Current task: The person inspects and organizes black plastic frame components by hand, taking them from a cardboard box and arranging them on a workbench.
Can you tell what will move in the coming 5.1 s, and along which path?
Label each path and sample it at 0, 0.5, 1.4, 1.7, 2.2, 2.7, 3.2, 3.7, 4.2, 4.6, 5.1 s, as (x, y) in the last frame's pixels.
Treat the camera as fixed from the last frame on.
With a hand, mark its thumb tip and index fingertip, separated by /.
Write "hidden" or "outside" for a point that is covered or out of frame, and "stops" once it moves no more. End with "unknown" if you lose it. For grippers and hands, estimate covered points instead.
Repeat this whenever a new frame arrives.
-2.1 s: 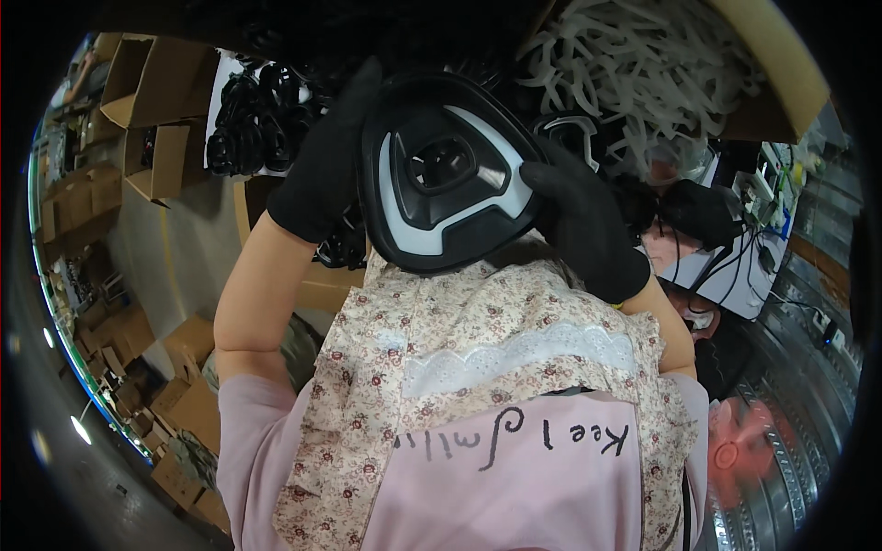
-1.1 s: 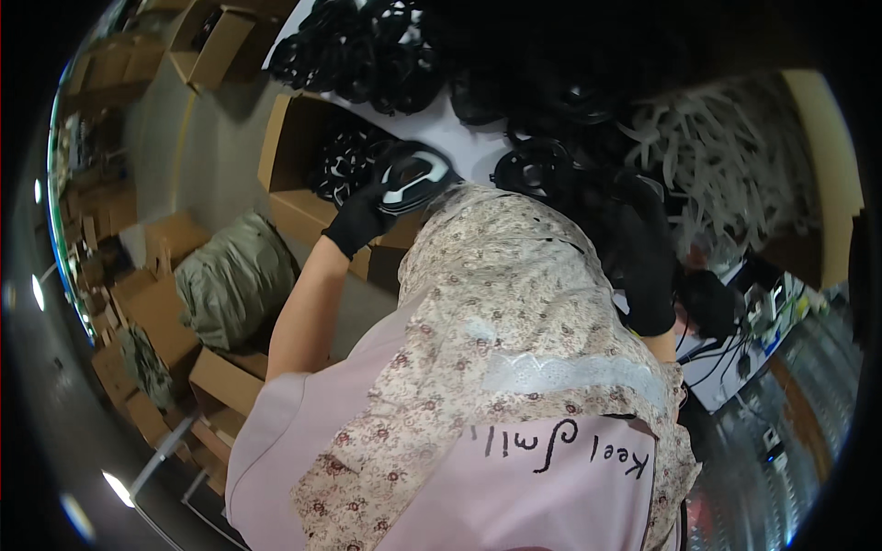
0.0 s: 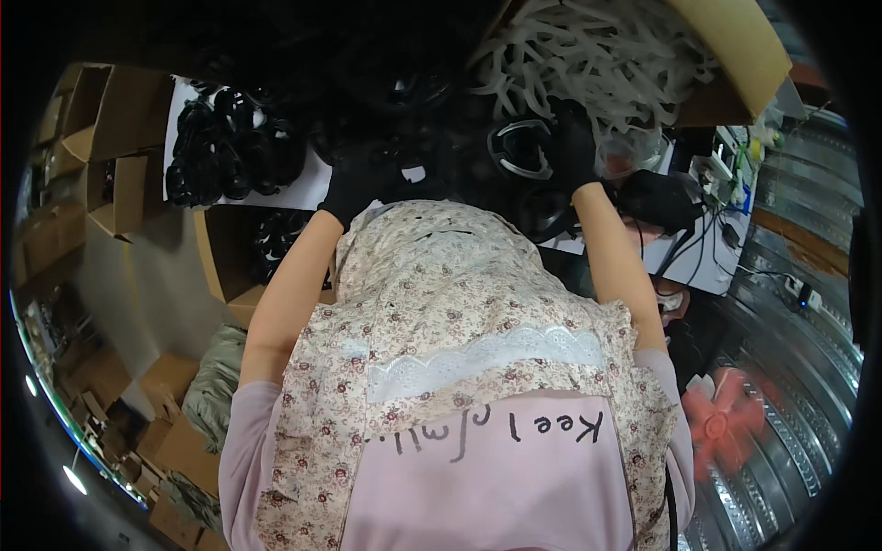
black plastic frame: (411, 168) (446, 151) (497, 189) (489, 199) (505, 196) (503, 198) (489, 207) (491, 172) (469, 196) (467, 183) (485, 184)
white U-shaped plastic insert: hidden (569, 81) (490, 170) (480, 186) (492, 188) (487, 183) (474, 194) (483, 163) (461, 201) (460, 195) (476, 194)
left hand: (390, 165)/(391, 145) (412, 152)/(411, 122) (459, 203)/(451, 153) (451, 151)/(438, 107) (469, 185)/(473, 140) (460, 174)/(459, 130) (456, 159)/(446, 131) (453, 167)/(445, 128) (443, 188)/(452, 150) (453, 154)/(456, 133) (453, 180)/(459, 147)
right hand: (541, 124)/(554, 101) (593, 125)/(586, 105) (537, 149)/(526, 125) (521, 160)/(520, 127) (532, 164)/(537, 124) (520, 176)/(522, 121) (510, 174)/(506, 133) (532, 152)/(531, 126) (482, 187)/(475, 149) (482, 162)/(472, 136) (501, 166)/(491, 113)

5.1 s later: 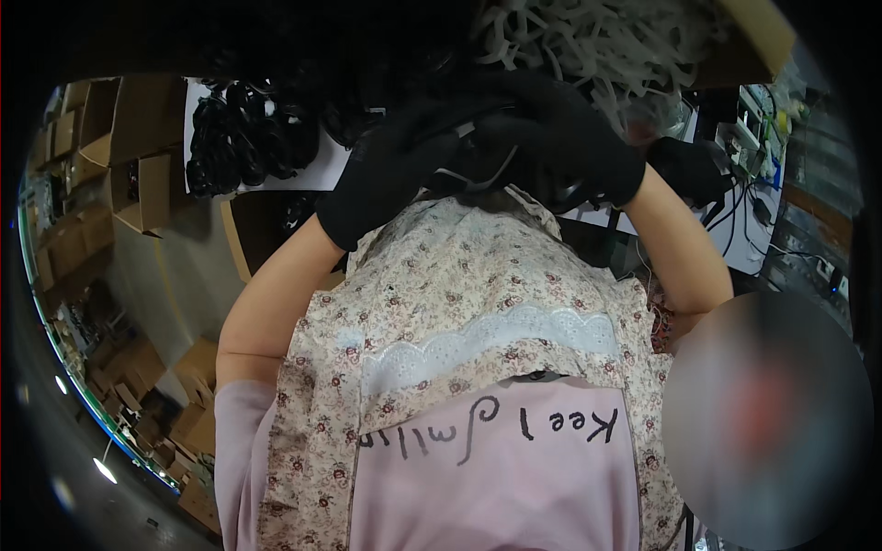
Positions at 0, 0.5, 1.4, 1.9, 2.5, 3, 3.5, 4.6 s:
black plastic frame: (470, 141) (471, 147) (445, 138) (446, 119) (374, 175) (298, 213) (306, 219) hidden
white U-shaped plastic insert: (474, 157) (472, 166) (448, 163) (445, 141) (381, 188) hidden hidden hidden
white U-shaped plastic insert: hidden hidden (541, 114) (541, 114) (541, 114) (541, 114) (541, 114) (572, 78)
left hand: (449, 144)/(455, 111) (436, 132)/(439, 116) (384, 185)/(389, 142) (317, 325)/(327, 324) (346, 206)/(351, 183) (298, 215)/(303, 199) (314, 198)/(310, 190) (415, 144)/(421, 111)
right hand: (496, 125)/(482, 73) (476, 118)/(465, 90) (511, 152)/(489, 130) (505, 133)/(487, 123) (408, 168)/(398, 142) (545, 134)/(543, 119) (552, 136)/(555, 122) (585, 107)/(601, 79)

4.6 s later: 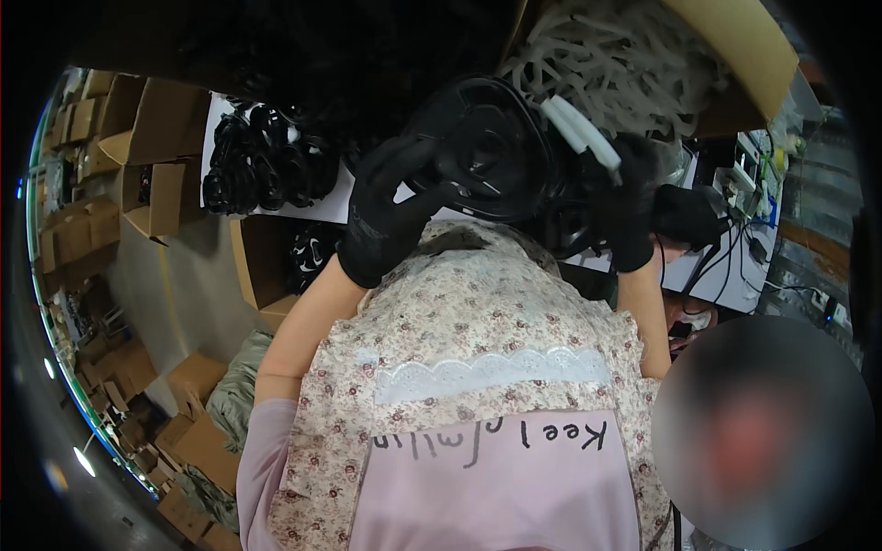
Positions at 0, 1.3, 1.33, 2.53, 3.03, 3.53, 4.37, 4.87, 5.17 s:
black plastic frame: (482, 149) (511, 223) (515, 220) (506, 204) (512, 176) (484, 202) (492, 158) (487, 199) (480, 191)
white U-shaped plastic insert: (582, 134) (522, 218) (525, 215) (509, 193) (511, 162) (486, 209) (490, 170) (492, 218) (482, 211)
left hand: (438, 192)/(448, 163) (478, 220)/(503, 182) (480, 219)/(505, 182) (489, 171)/(477, 145) (470, 159)/(472, 145) (455, 209)/(457, 165) (449, 176)/(435, 139) (463, 205)/(466, 176) (457, 181)/(458, 162)
right hand: (592, 161)/(608, 135) (549, 186)/(521, 163) (553, 186)/(524, 162) (549, 169)/(538, 154) (564, 151)/(546, 132) (510, 197)/(496, 152) (517, 185)/(531, 147) (496, 188)/(486, 146) (487, 173)/(485, 136)

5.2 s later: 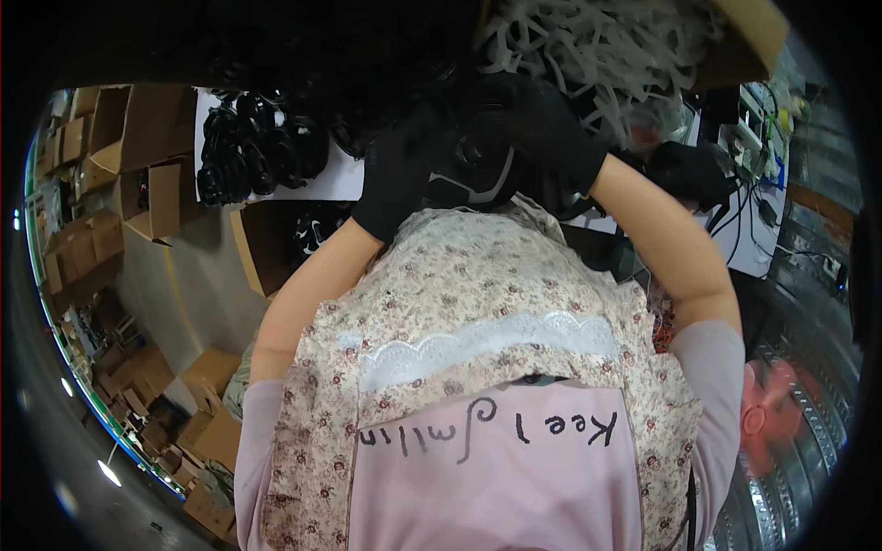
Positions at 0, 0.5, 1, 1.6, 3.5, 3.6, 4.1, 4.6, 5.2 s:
black plastic frame: (470, 152) (450, 151) (431, 143) (439, 146) (314, 249) (319, 237) hidden hidden hidden
white U-shaped plastic insert: (474, 172) (453, 170) (441, 161) (447, 164) (308, 256) hidden hidden hidden hidden
black plastic frame: hidden hidden hidden hidden hidden hidden (378, 116) (391, 133) (477, 146)
left hand: (445, 143)/(446, 125) (437, 210)/(423, 153) (412, 101)/(409, 60) (433, 117)/(447, 78) (322, 220)/(320, 214) (329, 200)/(329, 194) (367, 122)/(374, 113) (364, 162)/(369, 146) (429, 94)/(444, 90)
right hand: (474, 131)/(471, 95) (485, 203)/(480, 148) (484, 145)/(473, 128) (483, 134)/(466, 130) (555, 143)/(553, 123) (562, 142)/(563, 129) (608, 104)/(631, 94) (617, 105)/(625, 94) (508, 177)/(484, 151)

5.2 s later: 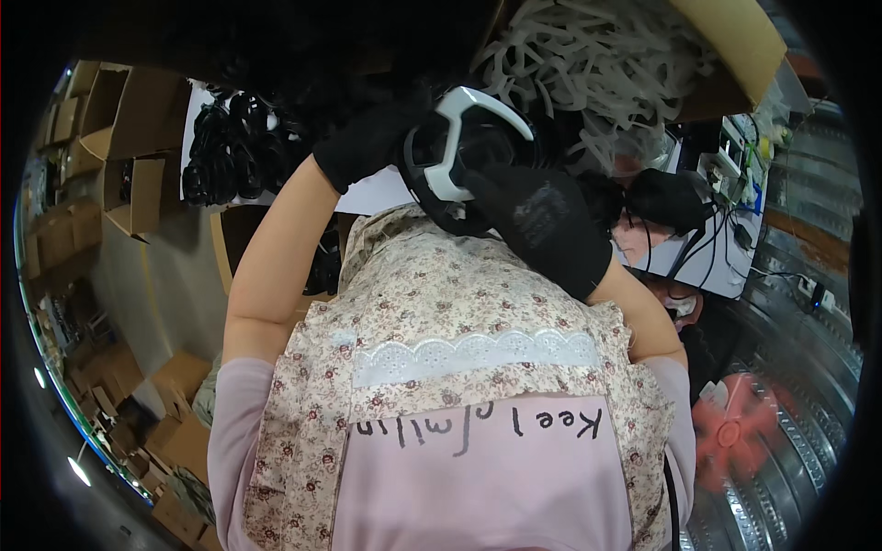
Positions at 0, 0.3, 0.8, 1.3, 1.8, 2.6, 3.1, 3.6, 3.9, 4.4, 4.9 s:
black plastic frame: (466, 165) (458, 179) (503, 171) (480, 143) (480, 165) (483, 195) (484, 194) (494, 141) (465, 185) (467, 188) (455, 141)
white U-shaped plastic insert: (471, 138) (507, 196) (529, 230) (542, 184) (488, 154) (485, 177) (480, 181) (493, 124) (467, 203) (470, 208) (456, 156)
left hand: (424, 112)/(438, 109) (456, 144)/(475, 114) (478, 195)/(483, 147) (431, 130)/(440, 105) (466, 166)/(465, 115) (461, 170)/(470, 148) (455, 169)/(449, 146) (434, 143)/(437, 128) (452, 167)/(457, 131) (444, 179)/(451, 142) (425, 156)/(425, 129)
right hand: (497, 198)/(475, 172) (496, 162)/(499, 84) (546, 172)/(547, 156) (586, 177)/(581, 158) (532, 136)/(545, 111) (520, 140)/(496, 126) (513, 154)/(510, 125) (543, 120)/(546, 87) (485, 161)/(486, 101) (483, 172)/(482, 141) (491, 160)/(490, 120)

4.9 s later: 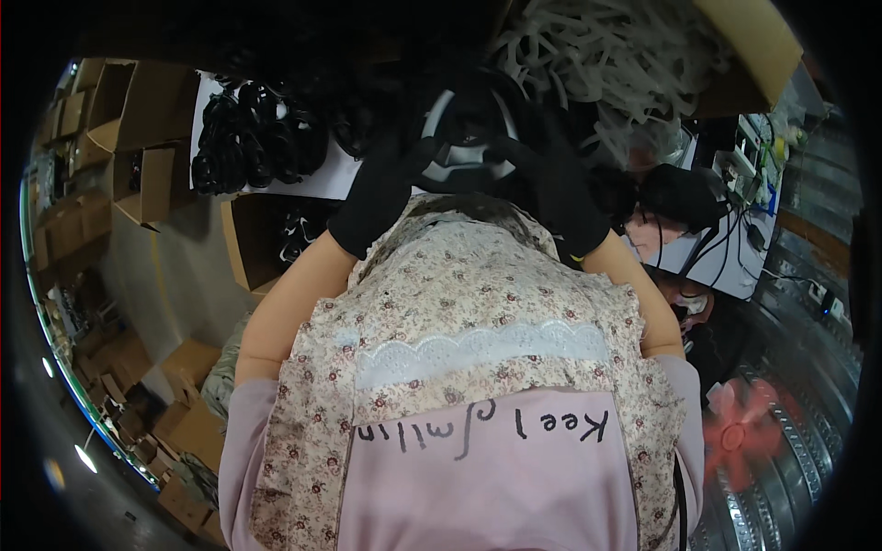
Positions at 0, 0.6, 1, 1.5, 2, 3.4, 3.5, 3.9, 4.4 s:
black plastic frame: (466, 131) (469, 177) (435, 117) (428, 164) (426, 140) (423, 185) (425, 192) (423, 194) (453, 158)
white U-shaped plastic insert: (467, 146) (476, 194) (439, 140) (436, 189) (437, 160) (432, 208) (434, 215) (433, 219) (456, 181)
left hand: (435, 146)/(435, 119) (440, 165)/(444, 142) (382, 142)/(397, 118) (382, 200)/(353, 136) (395, 110)/(414, 79) (354, 89)/(408, 94) (354, 91)/(407, 95) (346, 99)/(399, 94) (398, 132)/(414, 91)
right hand: (503, 150)/(502, 109) (478, 151)/(465, 112) (491, 156)/(492, 107) (492, 205)/(483, 146) (481, 132)/(469, 99) (508, 196)/(474, 132) (510, 206)/(478, 138) (509, 209)/(485, 132) (488, 135)/(481, 116)

